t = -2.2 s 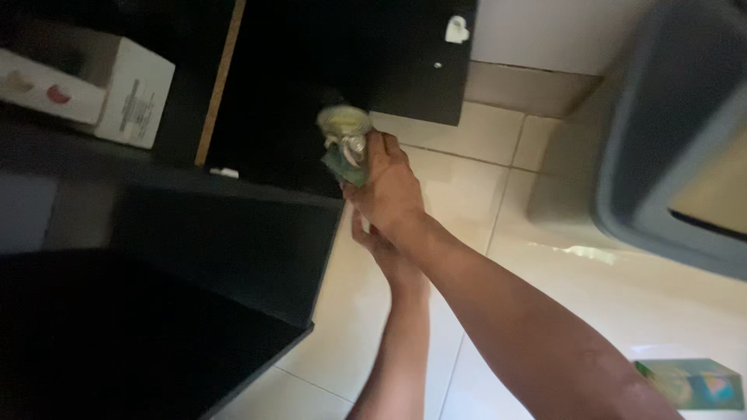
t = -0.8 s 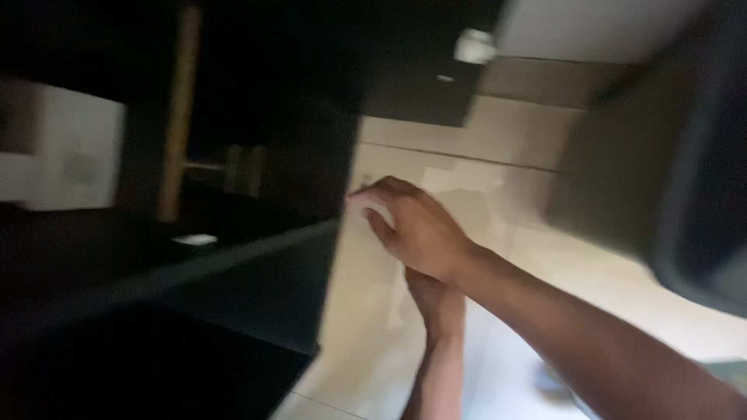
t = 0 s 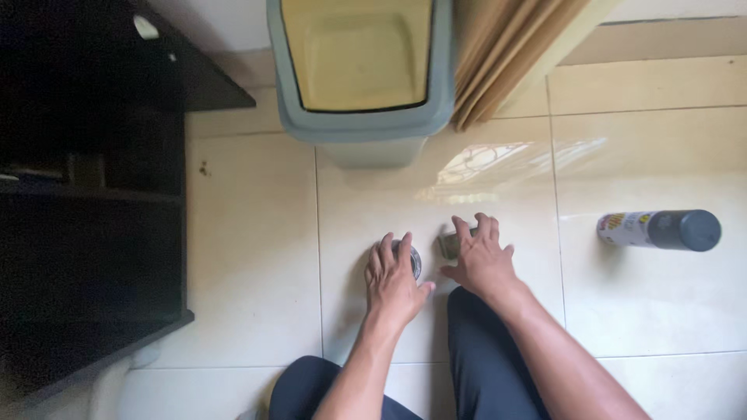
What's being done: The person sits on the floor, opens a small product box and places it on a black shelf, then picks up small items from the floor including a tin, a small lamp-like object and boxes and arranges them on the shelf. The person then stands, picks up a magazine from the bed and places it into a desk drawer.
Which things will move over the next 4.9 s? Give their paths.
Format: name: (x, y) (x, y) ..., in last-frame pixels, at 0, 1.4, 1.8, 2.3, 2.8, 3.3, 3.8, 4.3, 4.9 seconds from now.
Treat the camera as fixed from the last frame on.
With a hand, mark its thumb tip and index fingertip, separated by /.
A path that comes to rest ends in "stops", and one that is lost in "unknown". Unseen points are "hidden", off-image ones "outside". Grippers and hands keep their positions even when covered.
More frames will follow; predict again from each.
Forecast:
small green box: (458, 243) (130, 136) (121, 146) (79, 142) stops
round tin: (405, 261) hidden hidden hidden (393, 266) (302, 218) (155, 164) (131, 177) hidden
left hand: (430, 287)/(406, 233) (183, 181)/(166, 174) (164, 206)/(180, 194) (189, 214)/(201, 202) (379, 259)/(375, 256) (296, 232)/(285, 220) (205, 182)/(168, 170) (229, 240)/(206, 223) (517, 214)/(526, 187)
right hand: (446, 272)/(455, 218) (159, 155)/(156, 123) (136, 159)/(122, 122) (140, 168)/(120, 151) (402, 246)/(403, 231) (327, 219)/(325, 200) (196, 162)/(201, 150) (162, 171)/(170, 157) (543, 220)/(554, 202)

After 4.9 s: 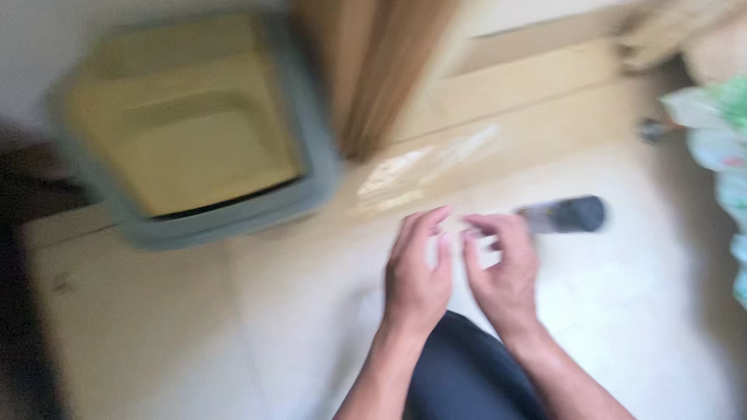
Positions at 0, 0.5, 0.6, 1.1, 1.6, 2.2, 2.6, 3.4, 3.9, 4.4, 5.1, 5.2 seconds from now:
spray can with black cap: (560, 216) (536, 219) (520, 221) (250, 286) outside outside outside hidden hidden hidden hidden hidden
left hand: (443, 241)/(444, 212) (522, 231)/(532, 195) (509, 235)/(515, 194) (232, 328)/(190, 284) (16, 261)/outside (22, 241)/outside outside outside unknown
right hand: (468, 236)/(472, 216) (520, 230)/(560, 196) (506, 236)/(546, 196) (249, 333)/(248, 248) outside outside outside outside outside (106, 336)/(93, 317) outside unknown

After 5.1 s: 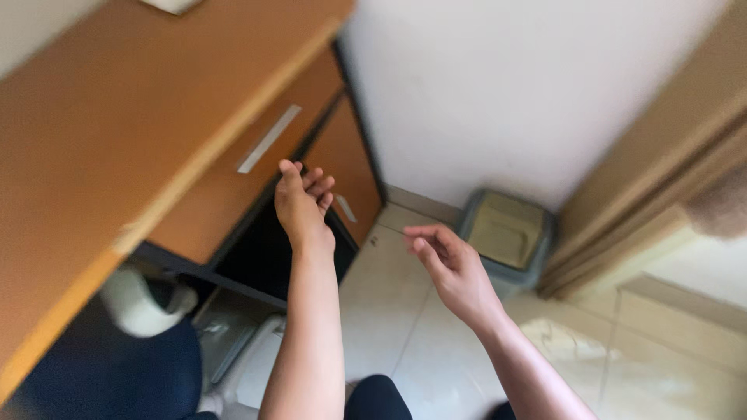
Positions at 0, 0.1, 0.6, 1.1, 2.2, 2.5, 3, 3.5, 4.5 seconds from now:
desk drawer with silver handle: (263, 146) (263, 146) (310, 166) (318, 180) (330, 176) (330, 176) (330, 176) (330, 176) hidden
left hand: (285, 166)/(305, 165) (258, 159)/(286, 156) (325, 187)/(352, 178) (368, 217)/(396, 212) (484, 317)/(486, 296) outside unknown
right hand: (419, 242)/(410, 234) (402, 239)/(394, 231) (387, 194)/(383, 179) (403, 201)/(395, 186) (498, 334)/(495, 310) outside outside unknown

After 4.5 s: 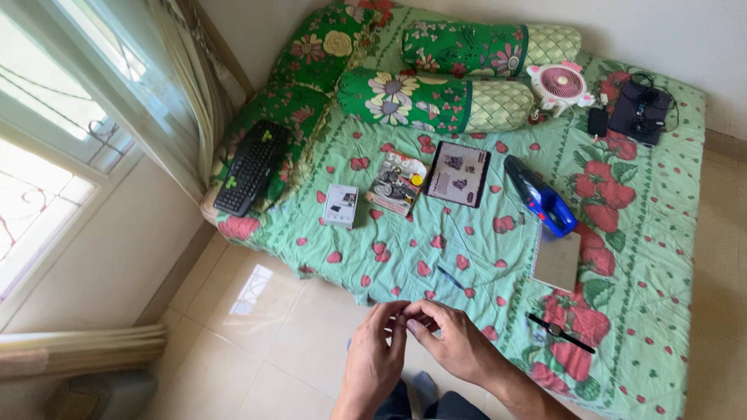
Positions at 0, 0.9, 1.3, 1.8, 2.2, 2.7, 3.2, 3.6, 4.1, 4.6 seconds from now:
Sedap magazine stack: (397, 183) (397, 183) (397, 183) (397, 183) (397, 185) (413, 205) (397, 222) (378, 242) (376, 271) (352, 286)
left hand: (403, 317)/(405, 305) (358, 225)/(365, 217) (369, 210)/(373, 199) (388, 185)/(387, 176) (390, 186)/(372, 175) (376, 212)/(375, 206) (372, 217)/(373, 212) (355, 237)/(365, 238) (339, 282)/(360, 278) (310, 294)/(327, 288)
right hand: (409, 325)/(407, 317) (387, 235)/(386, 233) (389, 225)/(390, 225) (394, 203)/(399, 201) (401, 196)/(421, 195) (411, 220)/(419, 216) (413, 223)/(412, 220) (411, 244)/(406, 250) (422, 252)/(396, 265) (364, 236)/(356, 247)

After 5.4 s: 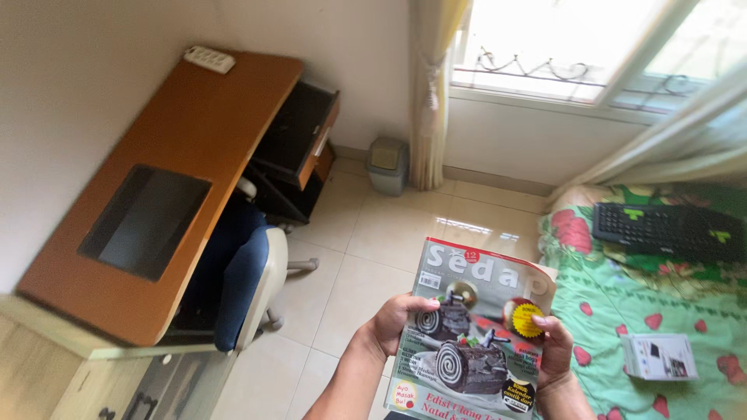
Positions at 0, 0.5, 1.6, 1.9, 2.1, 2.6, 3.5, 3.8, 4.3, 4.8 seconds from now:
Sedap magazine stack: (472, 338) (408, 223) (312, 140) (309, 137) (310, 139) (306, 142) (299, 121) stops
left hand: (435, 303)/(461, 304) (370, 220)/(379, 215) (300, 155)/(296, 154) (294, 149)/(284, 151) (298, 149)/(285, 155) (296, 159)/(283, 157) (371, 112)/(375, 108) (451, 164)/(455, 163) (571, 350)/(574, 353) outside
right hand: (538, 318)/(512, 303) (428, 186)/(418, 188) (315, 124)/(314, 129) (314, 122)/(308, 120) (319, 121)/(311, 115) (319, 132)/(312, 121) (379, 116)/(382, 113) (454, 170)/(458, 169) (570, 357)/(572, 362) outside

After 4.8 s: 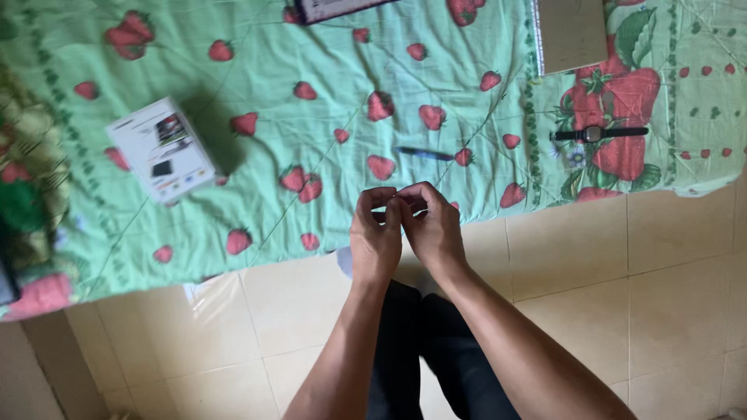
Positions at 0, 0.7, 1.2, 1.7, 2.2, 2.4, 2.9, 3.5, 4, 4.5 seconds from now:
blue pen: (427, 154) (412, 166) (354, 238) outside outside outside outside hidden hidden hidden
left hand: (393, 200)/(388, 192) (409, 162)/(403, 161) (343, 243)/(340, 228) outside outside outside outside outside outside outside
right hand: (396, 200)/(401, 196) (417, 176)/(417, 159) (375, 239)/(371, 230) outside outside outside outside outside outside outside

